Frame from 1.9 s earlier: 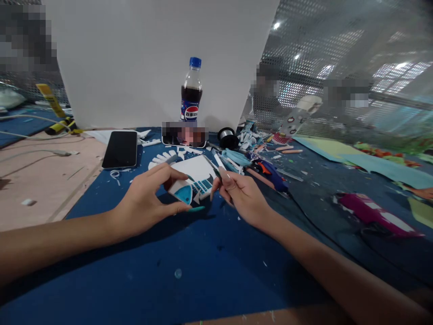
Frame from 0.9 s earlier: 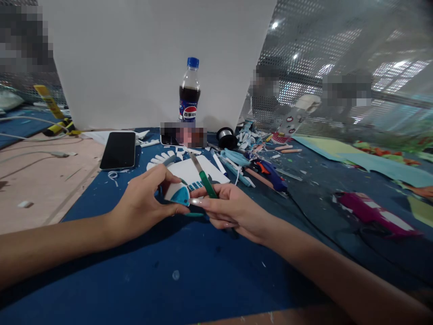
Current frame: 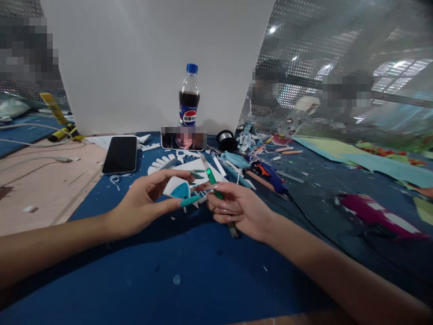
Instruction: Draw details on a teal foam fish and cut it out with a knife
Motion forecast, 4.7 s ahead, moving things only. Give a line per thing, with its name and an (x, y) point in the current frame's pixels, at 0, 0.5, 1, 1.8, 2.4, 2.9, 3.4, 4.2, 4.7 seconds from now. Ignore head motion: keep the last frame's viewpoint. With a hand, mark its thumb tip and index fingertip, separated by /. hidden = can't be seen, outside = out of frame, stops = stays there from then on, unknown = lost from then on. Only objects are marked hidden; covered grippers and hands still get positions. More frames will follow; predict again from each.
small teal and white foam fish piece: (179, 190) (181, 189) (189, 195) (191, 197) (188, 207) (159, 257) hidden hidden (182, 198)
green craft knife: (215, 185) (216, 182) (216, 186) (214, 187) (206, 192) (217, 179) (219, 176) (215, 178) (209, 191)
left hand: (185, 198)/(191, 179) (187, 196)/(189, 178) (191, 204)/(199, 181) (189, 211)/(199, 184) (193, 218)/(198, 194) (184, 209)/(178, 207) (184, 213)/(168, 198) (193, 188)/(182, 192) (188, 182)/(174, 193)
right hand: (208, 186)/(208, 194) (206, 185)/(204, 193) (198, 194)/(202, 196) (198, 198)/(207, 203) (197, 208)/(204, 211) (210, 181)/(209, 191) (211, 179)/(209, 190) (204, 187)/(205, 188) (191, 205)/(195, 197)

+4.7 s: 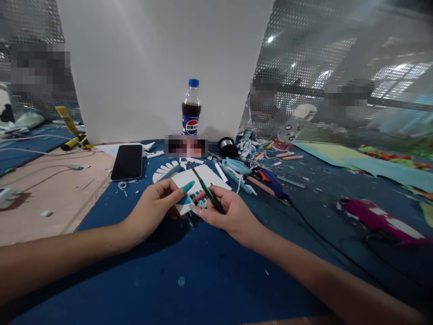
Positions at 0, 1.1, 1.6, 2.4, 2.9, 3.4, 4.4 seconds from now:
small teal and white foam fish piece: (185, 203) (196, 209) (195, 208) (191, 200) (190, 201) (191, 205) (191, 211)
green craft knife: (210, 196) (214, 188) (211, 193) (213, 202) (208, 209) (207, 212) (206, 215)
left hand: (191, 188)/(177, 199) (185, 207)/(192, 205) (189, 207)/(186, 208) (189, 206)/(190, 190) (188, 209)/(189, 189) (190, 213)/(192, 194) (188, 214)/(193, 204)
right hand: (194, 210)/(197, 202) (203, 199)/(210, 205) (199, 205)/(208, 207) (210, 204)/(210, 213) (208, 211)/(203, 213) (204, 212)/(203, 216) (202, 214)/(203, 221)

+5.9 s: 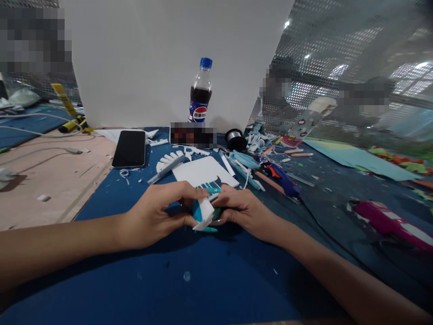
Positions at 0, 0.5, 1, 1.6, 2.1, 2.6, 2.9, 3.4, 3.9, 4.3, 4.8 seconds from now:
small teal and white foam fish piece: (203, 211) (204, 216) (205, 219) (206, 211) (204, 207) (204, 212) (205, 217) (207, 223) (208, 217) (207, 217) (208, 226)
left hand: (200, 216)/(205, 204) (201, 213)/(206, 209) (196, 211)/(205, 212) (189, 210)/(208, 201) (192, 209)/(205, 196) (196, 213)/(206, 205) (190, 211)/(205, 209) (191, 215)/(210, 215) (193, 211)/(212, 206) (197, 214)/(210, 208) (195, 218)/(214, 217)
right hand: (219, 216)/(210, 217) (220, 221)/(209, 217) (218, 222)/(208, 219) (216, 214)/(209, 217) (220, 210)/(207, 208) (215, 213)/(206, 211) (217, 217)/(208, 217) (218, 221)/(214, 225) (221, 216)/(213, 221) (222, 215)/(211, 217) (216, 215)/(208, 224)

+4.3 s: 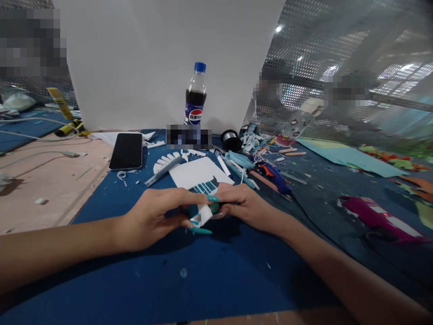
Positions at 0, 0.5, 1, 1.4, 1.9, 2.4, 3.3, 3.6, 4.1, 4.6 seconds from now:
small teal and white foam fish piece: (202, 215) (204, 224) (203, 224) (203, 216) (204, 225) (205, 237) (198, 210) (197, 207) (198, 211) (199, 211)
left hand: (193, 212)/(205, 206) (191, 216)/(209, 214) (195, 225)/(209, 212) (198, 226)/(205, 204) (195, 224)/(208, 215) (197, 232)/(215, 227) (203, 224)/(204, 205) (198, 217)/(200, 201) (198, 219)/(206, 202) (196, 215)/(203, 199)
right hand: (217, 213)/(207, 215) (211, 213)/(204, 222) (213, 222)/(196, 216) (215, 212)/(199, 204) (218, 221)/(197, 216) (216, 221)/(196, 222) (210, 209)/(199, 204) (213, 209)/(201, 201) (212, 211)/(199, 207) (210, 210)/(204, 209)

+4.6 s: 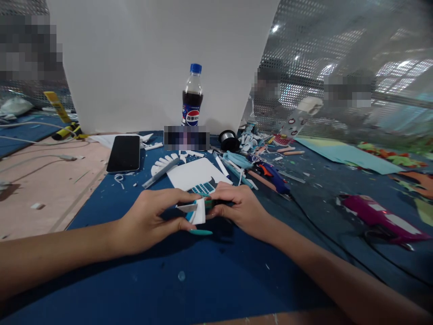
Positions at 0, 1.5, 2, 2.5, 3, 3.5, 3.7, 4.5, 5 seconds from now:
small teal and white foam fish piece: (196, 213) (197, 219) (198, 219) (197, 218) (197, 216) (186, 194) (183, 193) (185, 192) (188, 192)
green craft knife: (208, 203) (211, 208) (211, 206) (211, 206) (214, 205) (222, 181) (240, 169) (230, 168) (237, 165)
white foam offcut: hidden hidden hidden hidden hidden (205, 183) (223, 170) (221, 172) (198, 211)
left hand: (193, 217)/(200, 201) (190, 214)/(206, 204) (189, 212)/(204, 204) (188, 212)/(205, 203) (183, 210)/(206, 202) (189, 198)/(191, 186) (189, 197)/(191, 183) (186, 196)/(191, 180) (186, 196)/(195, 186)
right hand: (207, 211)/(201, 210) (208, 218)/(201, 214) (211, 216)/(200, 216) (209, 213)/(201, 213) (207, 210)/(200, 210) (215, 183)/(210, 184) (238, 166)/(230, 164) (233, 173)/(224, 162) (233, 169)/(232, 163)

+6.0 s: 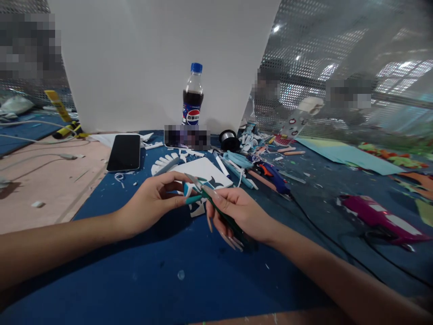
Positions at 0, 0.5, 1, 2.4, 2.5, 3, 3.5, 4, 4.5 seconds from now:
green craft knife: (216, 205) (212, 206) (211, 207) (216, 184) (219, 185) (221, 191) (223, 191) (222, 193) (220, 194)
left hand: (191, 198)/(194, 185) (189, 196)/(195, 180) (185, 196)/(196, 180) (189, 198)/(195, 180) (190, 199)/(194, 178) (187, 200)/(195, 186) (187, 200)/(190, 182) (184, 196)/(200, 173) (187, 199)/(191, 156)
right hand: (205, 192)/(211, 217) (202, 194)/(209, 219) (201, 197)/(208, 222) (208, 188)/(208, 198) (207, 189)/(206, 194) (201, 200)/(197, 200) (202, 197)/(198, 200) (202, 195)/(198, 197) (200, 197)/(198, 200)

